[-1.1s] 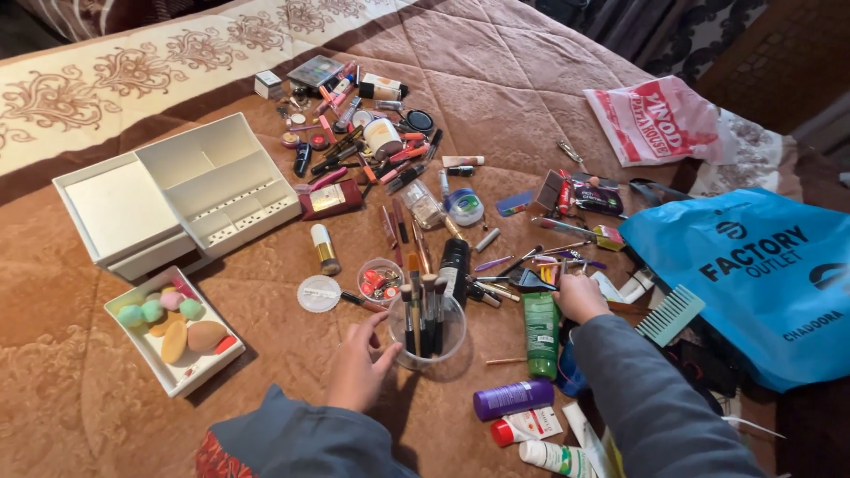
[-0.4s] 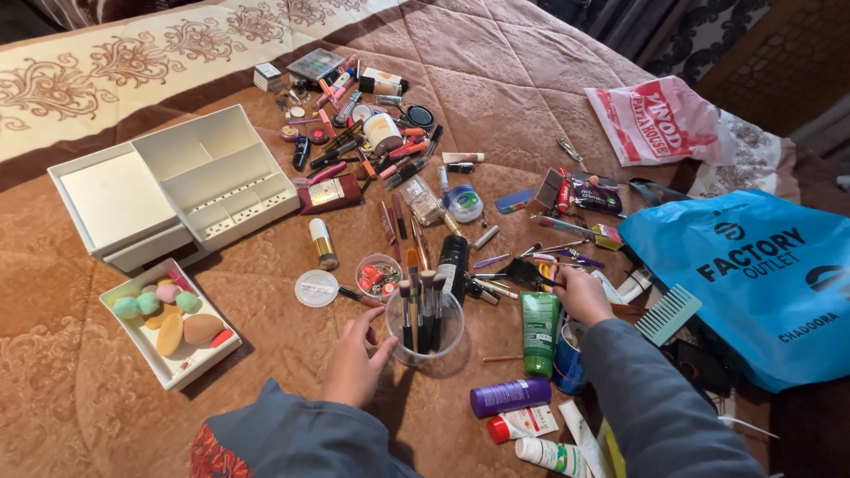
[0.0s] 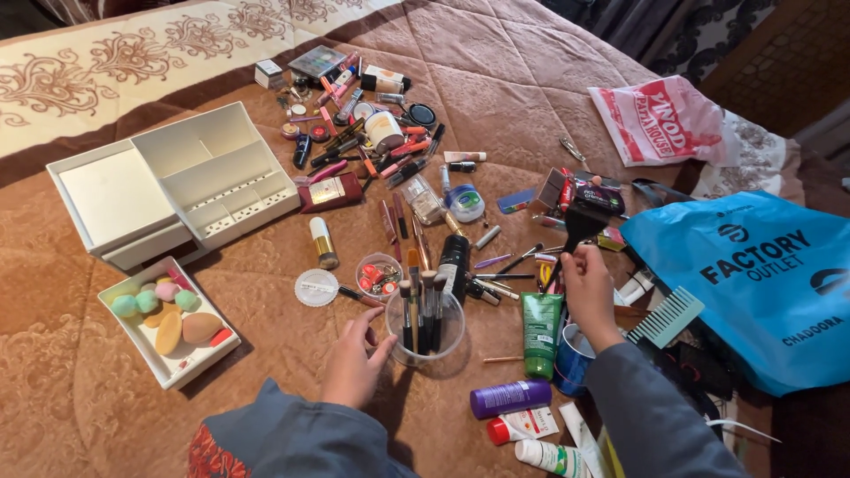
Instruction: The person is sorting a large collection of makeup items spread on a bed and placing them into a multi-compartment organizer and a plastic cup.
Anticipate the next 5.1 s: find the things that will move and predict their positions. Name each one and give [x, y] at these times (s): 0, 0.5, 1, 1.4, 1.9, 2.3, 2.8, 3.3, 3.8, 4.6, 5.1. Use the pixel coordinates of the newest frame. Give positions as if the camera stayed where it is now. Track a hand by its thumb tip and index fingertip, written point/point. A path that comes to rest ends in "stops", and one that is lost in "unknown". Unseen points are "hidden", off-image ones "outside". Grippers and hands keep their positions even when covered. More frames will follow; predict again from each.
wide black brush: [575, 234] [484, 252] [429, 328] [425, 332] [428, 322] stops
dark purple hair styling tool: hidden hidden hidden hidden [652, 371] [652, 371] [652, 371] [652, 371] [663, 393] [702, 397] [694, 398]
left hand: [394, 337]/[383, 308] [394, 337]/[383, 305] [399, 346]/[404, 329] [397, 345]/[400, 328] [396, 346]/[399, 331] [398, 350]/[401, 336] [387, 337]/[394, 329] stops
right hand: [566, 256]/[569, 260] [519, 259]/[504, 252] [447, 320]/[436, 320] [424, 311]/[420, 313] [449, 304]/[459, 287] [426, 307]/[447, 275] [497, 341]/[499, 310] [637, 365]/[625, 351] [663, 418]/[673, 387] [708, 417]/[737, 411] [594, 380]/[605, 384]

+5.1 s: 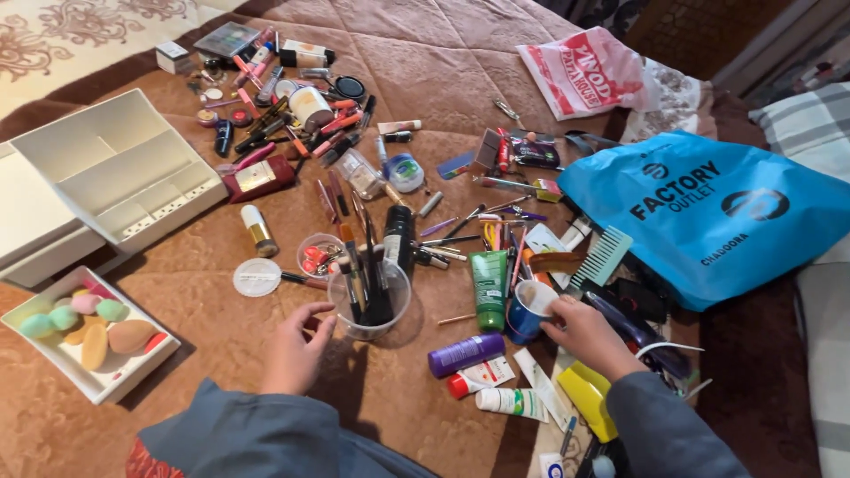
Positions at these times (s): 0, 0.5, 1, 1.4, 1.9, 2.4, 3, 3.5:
black spray bottle with white label: [397, 238] [397, 238] [397, 238] [394, 234] [434, 252] [451, 254] [455, 254] [456, 267]
left hand: [334, 318]/[336, 310] [339, 316]/[341, 307] [334, 318]/[324, 290] [336, 319]/[343, 309] [344, 323]/[347, 315] [349, 323]/[352, 314] [347, 321]/[323, 284] [327, 313]/[306, 286]
right hand: [542, 326]/[552, 328] [544, 330]/[541, 325] [431, 259]/[431, 247] [379, 258]/[387, 254] [436, 263]/[442, 258] [439, 273]/[458, 264] [444, 272]/[476, 253] [401, 294]/[388, 277]

